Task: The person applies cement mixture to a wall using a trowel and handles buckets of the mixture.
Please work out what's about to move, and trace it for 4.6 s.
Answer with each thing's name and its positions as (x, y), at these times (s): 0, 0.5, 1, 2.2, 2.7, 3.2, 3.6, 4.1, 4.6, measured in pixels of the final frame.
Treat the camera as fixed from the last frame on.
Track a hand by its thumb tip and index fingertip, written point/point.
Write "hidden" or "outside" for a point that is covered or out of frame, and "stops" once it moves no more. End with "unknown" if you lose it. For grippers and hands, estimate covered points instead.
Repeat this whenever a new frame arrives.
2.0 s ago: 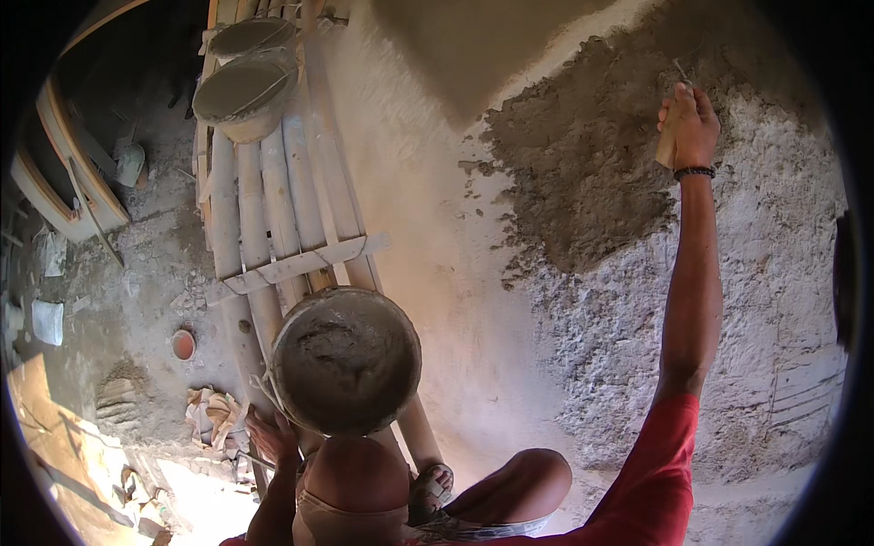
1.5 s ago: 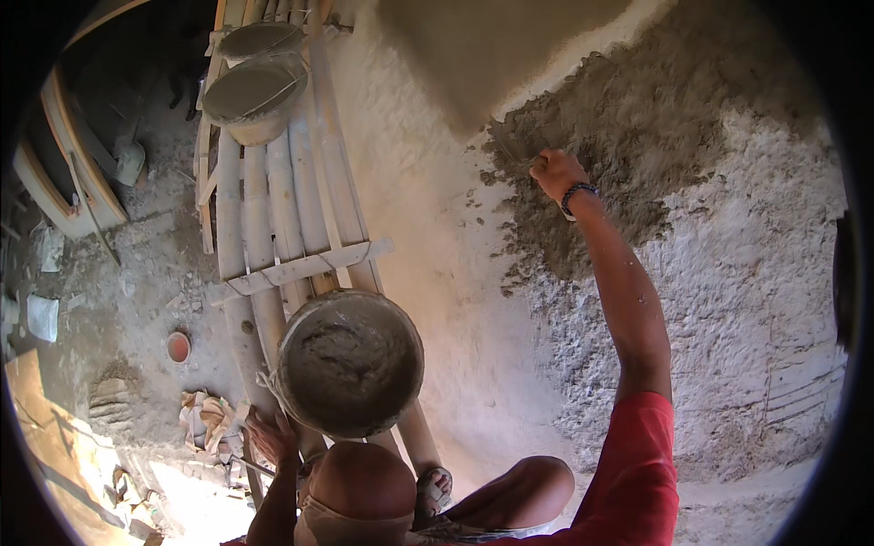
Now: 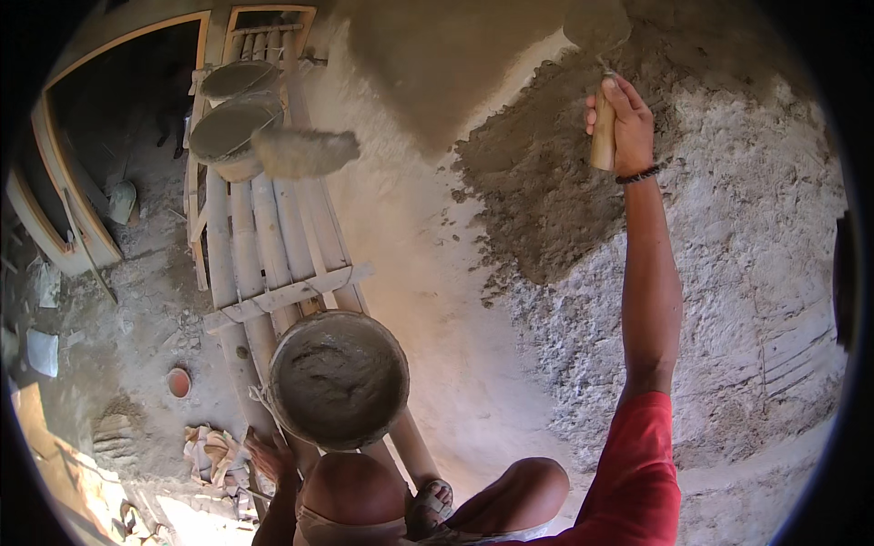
metal trowel with wooden handle: (604, 71) (484, 271) (378, 302) (233, 340) (235, 347) (232, 360) stops
left hand: (272, 436)/(248, 431) (269, 437)/(245, 434) (258, 416)/(231, 406) (263, 408)/(249, 394) (268, 412)/(257, 399) (267, 412)/(251, 403) stops
right hand: (612, 81)/(605, 71) (478, 278)/(479, 256) (416, 322)/(406, 302) (248, 312)/(242, 321) (243, 319)/(241, 322) (237, 345)/(241, 346) (235, 344)/(239, 343) stops

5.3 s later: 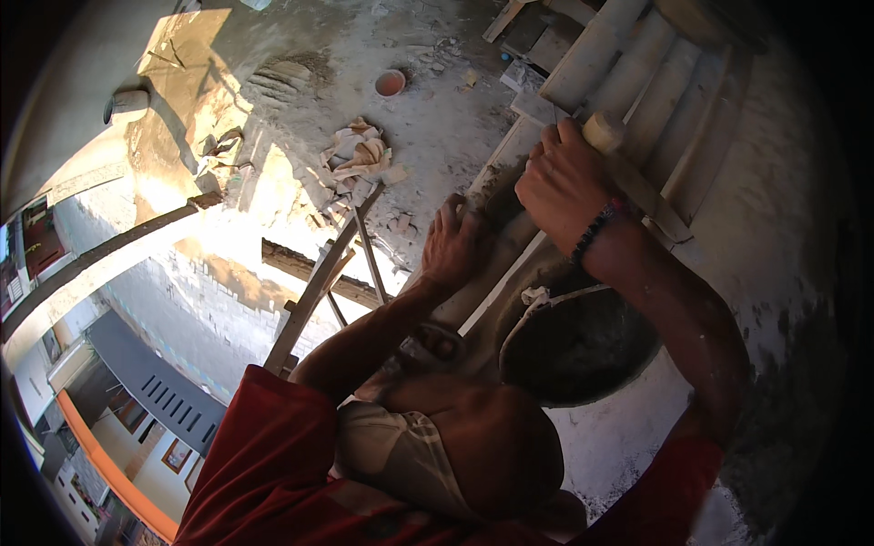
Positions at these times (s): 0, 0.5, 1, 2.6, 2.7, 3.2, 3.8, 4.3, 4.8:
metal trowel with wooden handle: (519, 184) (561, 198) (670, 200) (630, 422) (618, 421) (610, 436) (650, 450) (619, 322) (657, 373)
left hand: (488, 237)/(477, 212) (487, 226)/(480, 209) (480, 220)/(472, 204) (518, 206)/(527, 187) (515, 205)/(524, 186) (503, 166)/(520, 171) (567, 386)/(637, 374) (486, 308)/(491, 261) (580, 369)/(619, 375)
right hand: (551, 186)/(556, 186) (608, 193)/(589, 182) (712, 290)/(706, 244) (604, 467)/(622, 453) (591, 464)/(609, 449) (580, 476)/(601, 460) (618, 502)/(639, 489) (607, 371)/(612, 352) (653, 425)/(660, 411)

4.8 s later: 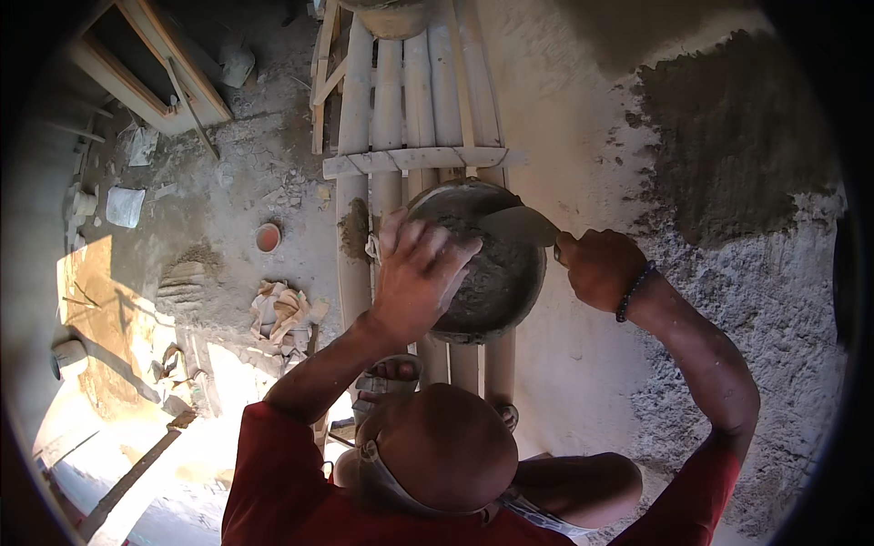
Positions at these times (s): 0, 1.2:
metal trowel with wooden handle: (537, 232) (527, 210)
left hand: (458, 270)/(473, 242) (406, 276)/(400, 236)
right hand: (578, 263)/(574, 253) (566, 245)/(564, 238)

